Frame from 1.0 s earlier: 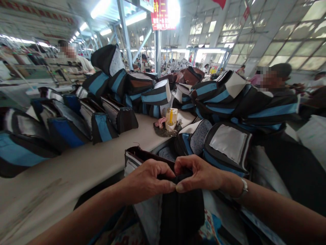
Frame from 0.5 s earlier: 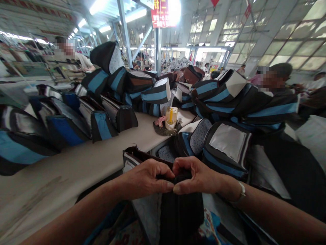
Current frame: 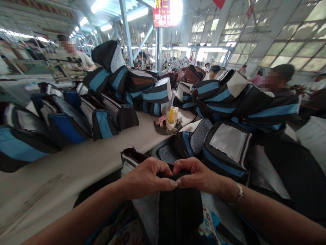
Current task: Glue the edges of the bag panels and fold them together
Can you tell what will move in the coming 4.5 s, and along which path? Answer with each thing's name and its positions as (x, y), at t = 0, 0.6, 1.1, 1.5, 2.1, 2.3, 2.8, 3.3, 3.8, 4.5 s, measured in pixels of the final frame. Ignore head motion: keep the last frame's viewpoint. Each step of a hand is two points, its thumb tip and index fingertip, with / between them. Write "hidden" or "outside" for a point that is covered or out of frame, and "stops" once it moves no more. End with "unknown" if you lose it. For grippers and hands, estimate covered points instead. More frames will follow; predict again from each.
black bag with brown stripe and floral lining: (167, 201) (167, 202) (168, 203) (168, 211) (174, 216) (182, 219) (152, 231) (151, 232) (155, 231) outside
left hand: (175, 186)/(170, 186) (169, 179)/(171, 186) (170, 178)/(173, 185) (180, 179)/(163, 191) (182, 204)/(185, 213) (165, 196)/(167, 205) (133, 209)/(155, 202) (164, 207)/(159, 209) (161, 204)/(162, 208) (171, 209)/(160, 221)
right hand: (176, 186)/(176, 180) (178, 183)/(177, 179) (178, 181)/(177, 178) (185, 188)/(180, 195) (199, 216)/(189, 182) (202, 206)/(199, 185) (168, 207)/(170, 198) (170, 204)/(169, 201) (168, 200)/(172, 196) (187, 198)/(172, 192)

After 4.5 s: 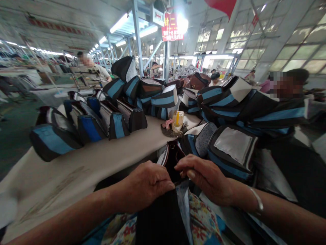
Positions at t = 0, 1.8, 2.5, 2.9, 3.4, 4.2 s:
black bag with brown stripe and floral lining: (163, 208) (172, 195) (164, 200) (164, 200) (157, 181) (158, 178)
left hand: (175, 185)/(166, 195) (167, 142)/(171, 143) (180, 185)/(173, 178) (177, 180)/(170, 181) (161, 166)/(160, 168) (158, 161)/(160, 166)
right hand: (188, 176)/(176, 171) (158, 156)/(165, 163) (181, 194)/(175, 166) (180, 185)/(175, 173) (166, 163)/(163, 163) (163, 160)/(163, 159)

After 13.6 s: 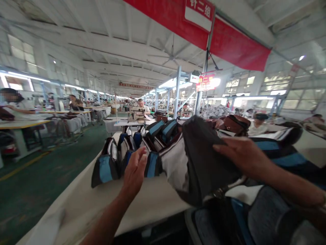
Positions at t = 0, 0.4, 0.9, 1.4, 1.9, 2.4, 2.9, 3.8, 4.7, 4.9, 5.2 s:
black bag with blue stripe and floral lining: (199, 160) outside outside outside outside outside outside outside outside stops
left hand: (144, 156)/(144, 149) (181, 232)/(179, 197) outside/(195, 244) outside outside (186, 242)/outside outside outside outside outside outside
right hand: (214, 146)/(222, 156) outside (237, 240)/(225, 222) outside/(203, 240) (198, 244)/(196, 240) (197, 242)/(194, 239) outside/(190, 240) outside/(211, 239) outside outside outside

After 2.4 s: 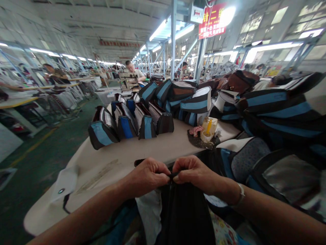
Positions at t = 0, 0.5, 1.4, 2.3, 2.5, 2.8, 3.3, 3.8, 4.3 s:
black bag with blue stripe and floral lining: (173, 206) (172, 210) (179, 208) (163, 220) (162, 221) (162, 220) (161, 219) (161, 225) (165, 231)
left hand: (168, 182)/(170, 187) (167, 185)/(168, 191) (169, 186)/(168, 191) (164, 196)/(167, 189) (165, 195)/(168, 189) (164, 193)/(166, 193) (166, 182)/(164, 190) (171, 198)/(160, 207) (160, 188)/(154, 202)
right hand: (176, 181)/(175, 179) (175, 184)/(171, 180) (194, 192)/(188, 179) (170, 193)/(172, 191) (171, 192)/(173, 191) (169, 192)/(173, 188) (176, 185)/(172, 187) (178, 185)/(171, 186) (173, 193)/(186, 200)

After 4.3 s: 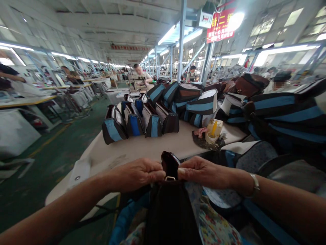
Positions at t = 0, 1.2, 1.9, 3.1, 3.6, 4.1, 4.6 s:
black bag with blue stripe and floral lining: (172, 206) (171, 198) (174, 195) (183, 204) (184, 205) (183, 205) (181, 208)
left hand: (168, 172)/(163, 185) (159, 165)/(154, 175) (161, 135)/(167, 144) (186, 189)/(181, 184) (183, 185)/(180, 184) (178, 181)/(179, 185) (181, 171)/(181, 186)
right hand: (179, 176)/(191, 185) (198, 169)/(202, 169) (195, 156)/(205, 167) (188, 189)/(187, 183) (188, 186)/(189, 184) (184, 183)/(185, 178) (190, 184)/(187, 188)

